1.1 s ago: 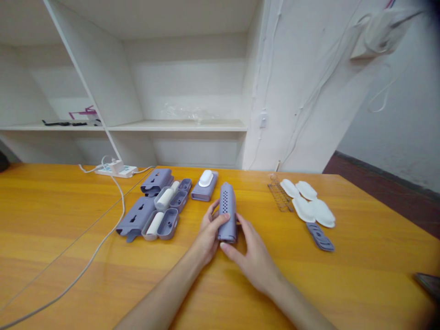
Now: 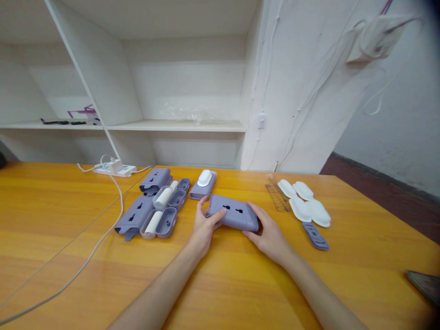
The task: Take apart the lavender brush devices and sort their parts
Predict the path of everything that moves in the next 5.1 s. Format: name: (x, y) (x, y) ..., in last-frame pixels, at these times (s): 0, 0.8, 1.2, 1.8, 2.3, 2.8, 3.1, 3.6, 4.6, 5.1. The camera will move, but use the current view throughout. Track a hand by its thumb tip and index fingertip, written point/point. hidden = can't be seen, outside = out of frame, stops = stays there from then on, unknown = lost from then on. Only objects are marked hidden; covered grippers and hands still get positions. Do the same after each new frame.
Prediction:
lavender perforated brush housing: (232, 213) (235, 210) (233, 217) (246, 198) (251, 207) (248, 210) (245, 213) (251, 210) (252, 209) (248, 205)
lavender end cap: (252, 219) (255, 214) (246, 239) (247, 222) (241, 225) (236, 231) (238, 237) (235, 225) (240, 227) (239, 225)
left hand: (225, 209)/(208, 196) (228, 214)/(214, 192) (219, 203)/(214, 196) (243, 224)/(242, 211) (243, 223)/(235, 205) (242, 233)/(239, 219) (244, 239)/(240, 219) (242, 229)/(235, 219) (247, 227)/(241, 214) (244, 227)/(236, 213)
right hand: (249, 230)/(247, 203) (249, 226)/(256, 200) (244, 235)/(239, 212) (250, 218)/(243, 208) (254, 213)/(245, 208) (250, 221)/(244, 213) (249, 223)/(242, 213) (251, 215)/(247, 209) (254, 212)/(247, 207) (250, 212)/(246, 204)

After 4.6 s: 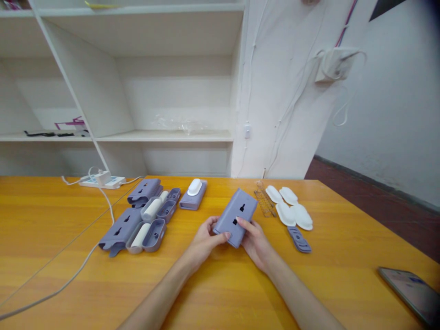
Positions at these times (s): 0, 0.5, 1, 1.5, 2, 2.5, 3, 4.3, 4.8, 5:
lavender perforated brush housing: (237, 215) (234, 212) (235, 214) (236, 213) (252, 204) (263, 206) (241, 207) (238, 211) (234, 207) (226, 212)
lavender end cap: (227, 235) (226, 231) (226, 233) (226, 233) (231, 245) (199, 224) (197, 214) (208, 235) (211, 237) (212, 238)
metal coil spring: hidden hidden hidden hidden (237, 229) (219, 217) (187, 207) (194, 222) (200, 223) (201, 223)
flat lavender push plate: hidden hidden hidden hidden (246, 218) (238, 212) (176, 194) (178, 207) (192, 210) (193, 212)
left hand: (232, 234)/(228, 222) (229, 234)/(224, 221) (230, 235)/(229, 223) (232, 235)/(230, 224) (237, 249)/(233, 231) (196, 216)/(200, 217) (209, 218)/(194, 212) (213, 218)/(208, 218) (214, 223)/(202, 227) (206, 212)/(203, 210)
right hand: (239, 219)/(234, 214) (236, 219)/(232, 211) (235, 216)/(232, 211) (238, 215)/(234, 214) (251, 208)/(248, 206) (265, 206)/(263, 203) (236, 219)/(243, 211) (242, 226)/(237, 207) (244, 226)/(239, 209) (237, 236)/(224, 226)

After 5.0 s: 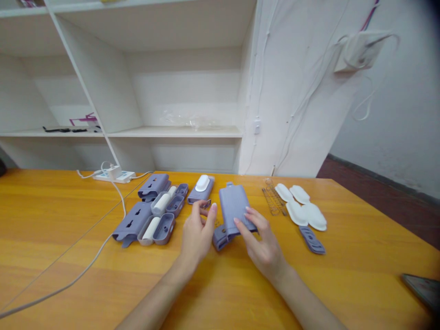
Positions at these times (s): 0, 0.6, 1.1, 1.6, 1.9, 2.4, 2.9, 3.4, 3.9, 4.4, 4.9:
lavender perforated brush housing: (236, 209) (206, 210) (133, 211) (129, 217) stops
lavender end cap: (221, 238) (221, 238) (221, 238) (221, 238) (229, 232) (227, 233) (224, 226) (228, 241) (227, 229) stops
metal coil spring: (212, 219) (219, 219) (219, 219) (219, 219) (215, 216) (236, 220) (236, 224) (236, 225) (235, 226) stops
flat lavender push plate: (205, 205) (205, 205) (205, 205) (205, 205) (222, 207) (244, 210) (252, 216) (266, 228) (271, 230) (261, 222) (263, 223)
left hand: (216, 208)/(212, 206) (215, 208)/(198, 196) (141, 211)/(123, 205) (150, 191)/(117, 168) (220, 218)/(216, 204) (229, 241)/(236, 231) (228, 240)/(233, 227) (242, 260)/(237, 222) (237, 249)/(225, 212) (230, 242)/(226, 212) (231, 243)/(227, 214)
right hand: (247, 234)/(235, 223) (248, 245)/(248, 232) (247, 237)/(243, 220) (247, 236)/(242, 217) (236, 237)/(230, 222) (256, 225)/(247, 214) (244, 230)/(239, 221) (238, 237)/(231, 231) (242, 231)/(233, 224) (242, 229)/(235, 222) (243, 228)/(237, 222)

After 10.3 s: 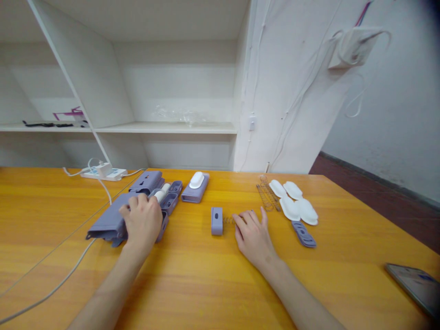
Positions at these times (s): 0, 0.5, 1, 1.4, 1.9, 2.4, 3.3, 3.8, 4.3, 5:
white lint roller in clear cover: (155, 201) (153, 202) (146, 212) (146, 216) (144, 221) stops
white lint roller: (165, 188) (165, 188) (165, 188) (165, 188) (165, 188) (165, 188) (165, 188) (165, 188) (167, 186) (169, 180)
left hand: (157, 202)/(154, 206) (154, 203)/(150, 206) (144, 211)/(140, 217) (150, 211)/(141, 217) (224, 240)/(222, 218) (228, 248)/(229, 227) (221, 239)/(222, 215) (196, 204)/(194, 200) (169, 186)/(166, 186) (171, 181)/(166, 184)

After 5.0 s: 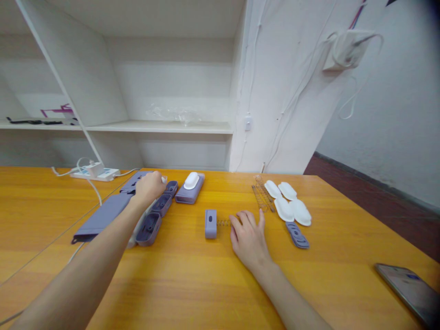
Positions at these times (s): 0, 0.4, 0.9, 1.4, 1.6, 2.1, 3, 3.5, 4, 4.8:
white lint roller: (162, 181) (153, 193) (152, 196) (154, 196) (155, 196) (155, 184) hidden hidden (158, 184) (158, 184)
left hand: (164, 182)/(159, 185) (152, 196)/(150, 197) (150, 201)/(146, 197) (149, 201)/(153, 186) (146, 207)/(159, 185) (152, 208)/(161, 193) (159, 188)/(163, 186) (159, 188)/(164, 188) (169, 197)/(166, 193) (160, 205)/(159, 204)

